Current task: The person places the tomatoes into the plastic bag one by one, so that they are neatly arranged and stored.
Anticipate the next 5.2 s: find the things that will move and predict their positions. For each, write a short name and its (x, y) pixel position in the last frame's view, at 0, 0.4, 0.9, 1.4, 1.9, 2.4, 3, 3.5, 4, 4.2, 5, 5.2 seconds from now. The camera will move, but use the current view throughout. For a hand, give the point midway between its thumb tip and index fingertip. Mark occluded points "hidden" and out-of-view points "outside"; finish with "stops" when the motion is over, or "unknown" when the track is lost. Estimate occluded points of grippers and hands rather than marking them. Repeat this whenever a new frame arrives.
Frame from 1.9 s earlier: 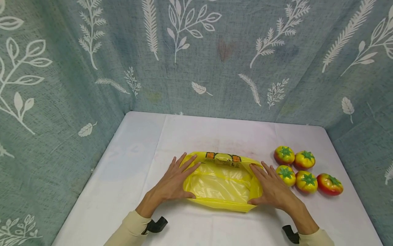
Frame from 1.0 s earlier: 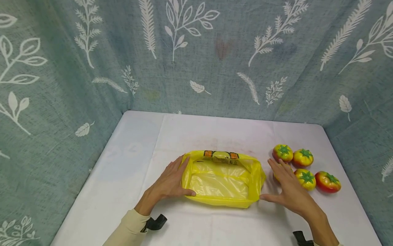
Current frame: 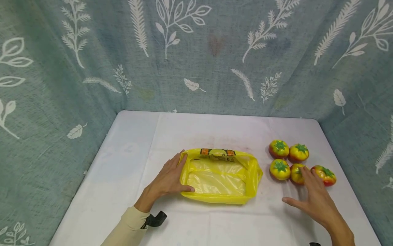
red and yellow tomato: (324, 176) (324, 176) (324, 176) (324, 176) (324, 176) (323, 176) (323, 176) (326, 172) (324, 168) (322, 166) (305, 157) (301, 154)
right hand: (284, 182) (301, 181) (317, 176) (317, 173) (319, 172) (318, 172) (319, 173) (322, 170) (320, 167) (318, 164) (301, 155) (297, 152)

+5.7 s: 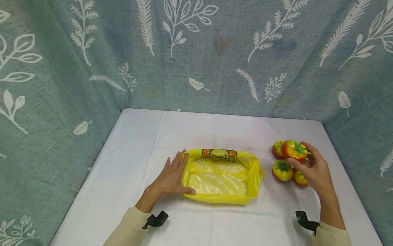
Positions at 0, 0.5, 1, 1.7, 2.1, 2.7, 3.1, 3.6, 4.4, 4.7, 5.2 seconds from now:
red and yellow tomato: (294, 151) (290, 149) (284, 149) (277, 148) (275, 147) (270, 145) (265, 144) (260, 143) (252, 142) (249, 141) (243, 141)
right hand: (288, 149) (284, 148) (278, 148) (270, 147) (269, 145) (264, 144) (259, 143) (253, 143) (246, 142) (242, 141) (237, 140)

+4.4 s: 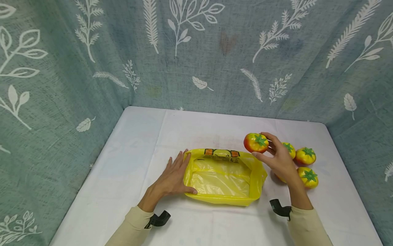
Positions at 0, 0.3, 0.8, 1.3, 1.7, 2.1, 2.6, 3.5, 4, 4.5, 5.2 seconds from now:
red and yellow tomato: (256, 143) (252, 142) (247, 141) (242, 141) (237, 141) (231, 141) (223, 142) (214, 145) (211, 148) (205, 153) (199, 159)
right hand: (249, 142) (245, 141) (240, 141) (235, 141) (230, 141) (224, 141) (217, 142) (207, 145) (204, 147) (199, 153) (192, 160)

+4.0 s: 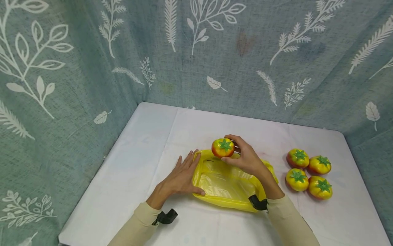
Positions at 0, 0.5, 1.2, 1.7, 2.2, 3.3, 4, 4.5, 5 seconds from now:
red and yellow tomato: (223, 148) (217, 154) (210, 159) (210, 162) (211, 163) stops
right hand: (216, 148) (210, 153) (203, 159) (203, 162) (204, 163) (203, 163) (204, 161) (209, 158) (218, 154)

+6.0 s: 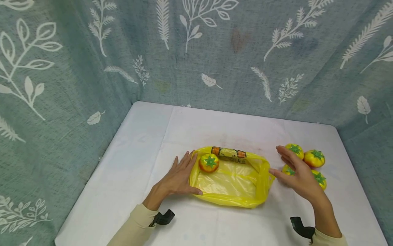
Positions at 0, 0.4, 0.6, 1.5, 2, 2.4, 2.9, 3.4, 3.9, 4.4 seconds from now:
right hand: (265, 158) (291, 162) (303, 164) (314, 175) (314, 177) (309, 177) (306, 176) (308, 176) (311, 176) (313, 175)

